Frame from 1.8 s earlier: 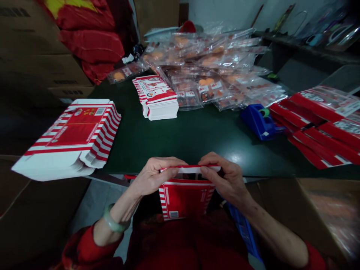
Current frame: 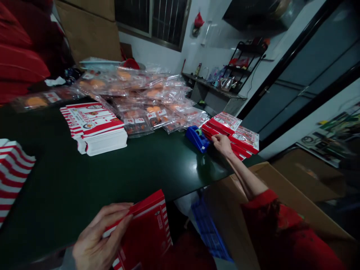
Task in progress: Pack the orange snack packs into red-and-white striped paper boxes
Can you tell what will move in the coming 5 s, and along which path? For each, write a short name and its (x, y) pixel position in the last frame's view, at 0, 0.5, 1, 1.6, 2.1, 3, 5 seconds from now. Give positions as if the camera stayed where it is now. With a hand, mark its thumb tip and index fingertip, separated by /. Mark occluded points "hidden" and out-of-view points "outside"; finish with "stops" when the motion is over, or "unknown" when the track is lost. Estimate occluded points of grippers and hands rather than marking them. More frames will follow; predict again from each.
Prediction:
red-and-white striped paper box: (143, 235) (145, 232) (146, 239) (171, 236) (176, 222) (146, 240) hidden
piece of clear tape: hidden (207, 141) (208, 156) (180, 217) (174, 216) hidden hidden
left hand: (129, 218)/(131, 218) (135, 215)/(138, 215) (139, 215)/(141, 213) (169, 222)/(173, 221) (171, 230)/(178, 225) (126, 250)/(129, 223) unknown
right hand: (210, 135)/(210, 136) (209, 136)/(208, 137) (208, 148)/(207, 150) (182, 215)/(188, 225) (175, 210)/(183, 236) (165, 248)/(165, 238) (119, 130)/(119, 125)

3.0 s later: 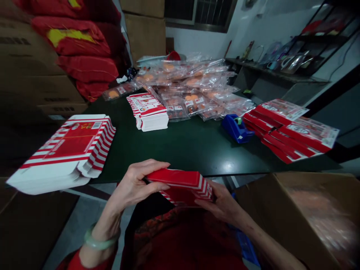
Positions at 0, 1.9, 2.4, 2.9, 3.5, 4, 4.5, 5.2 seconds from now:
red-and-white striped paper box: (181, 187) hidden hidden (166, 197) (187, 221) (177, 216) (178, 219) (169, 207)
clear orange snack pack: hidden hidden hidden (195, 128) (190, 152) stops
right hand: (194, 201)/(194, 195) (164, 109)/(164, 106) unknown

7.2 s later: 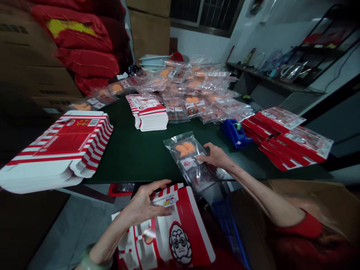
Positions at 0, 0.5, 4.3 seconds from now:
red-and-white striped paper box: (163, 231) (161, 234) (160, 262)
clear orange snack pack: (191, 161) (181, 170) (241, 213)
left hand: (171, 211)/(171, 182) (168, 210)/(173, 188) (173, 241)/(170, 217)
right hand: (196, 158)/(202, 149) (199, 174)/(199, 163) (236, 262)/(197, 233)

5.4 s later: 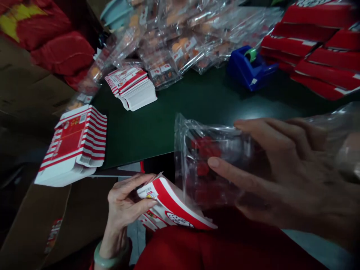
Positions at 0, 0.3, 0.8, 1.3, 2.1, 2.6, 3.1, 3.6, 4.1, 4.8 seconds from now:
red-and-white striped paper box: (169, 208) (175, 203) (171, 210) (172, 185) (170, 193) (166, 176) (149, 201) (147, 191) (145, 190) (150, 184)
clear orange snack pack: (253, 161) (239, 176) (227, 177) (205, 151) (167, 195) (165, 178) hidden hidden hidden hidden
left hand: (155, 201)/(150, 178) (169, 193)/(167, 170) (176, 198)/(173, 174) (170, 171)/(164, 160) (166, 175)/(158, 160) (180, 187)/(164, 167) (144, 192)/(147, 168) (144, 179)/(137, 157) (139, 175)/(136, 165) (139, 177)/(133, 169)
right hand: (239, 184)/(212, 165) (233, 196)/(208, 191) (204, 204)/(186, 191) (214, 139)/(207, 119) (183, 191)/(183, 207) unknown

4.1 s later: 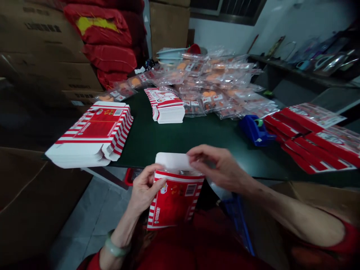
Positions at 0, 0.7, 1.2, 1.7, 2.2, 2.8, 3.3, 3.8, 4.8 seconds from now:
red-and-white striped paper box: (174, 195) (177, 192) (177, 191) (184, 189) (183, 186) (184, 186) (184, 188) (187, 191) (199, 195)
left hand: (165, 179)/(163, 170) (164, 181)/(161, 172) (167, 176)/(161, 160) (173, 174)/(170, 165) (167, 166)/(166, 163) (166, 163)/(163, 156) (179, 171)/(177, 173) (187, 177)/(187, 180) (191, 196)/(195, 186)
right hand: (194, 168)/(187, 165) (203, 181)/(197, 184) (199, 177)/(196, 183) unknown

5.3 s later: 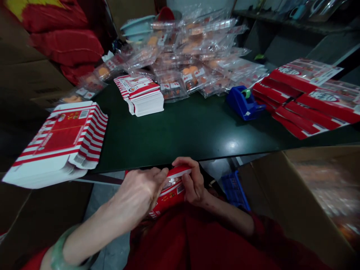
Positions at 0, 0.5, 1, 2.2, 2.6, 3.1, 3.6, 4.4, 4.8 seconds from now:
red-and-white striped paper box: (170, 192) (174, 189) (169, 186) (170, 191) (166, 187) (166, 186) (167, 187) (166, 189) (159, 189)
left hand: (162, 178)/(168, 180) (163, 186)/(172, 180) (162, 182)/(162, 179) (175, 187)/(161, 165) (167, 187)/(160, 168) (164, 186)/(158, 170) (164, 187)/(156, 167) (161, 183)/(159, 173) (154, 183)/(155, 176)
right hand: (185, 174)/(177, 163) (188, 173)/(179, 171) (190, 166)/(183, 165) (171, 178)/(172, 174) (163, 174)/(162, 176) (166, 174)/(161, 171) (165, 175)/(164, 176) (164, 172)/(169, 175) (161, 175)/(156, 175)

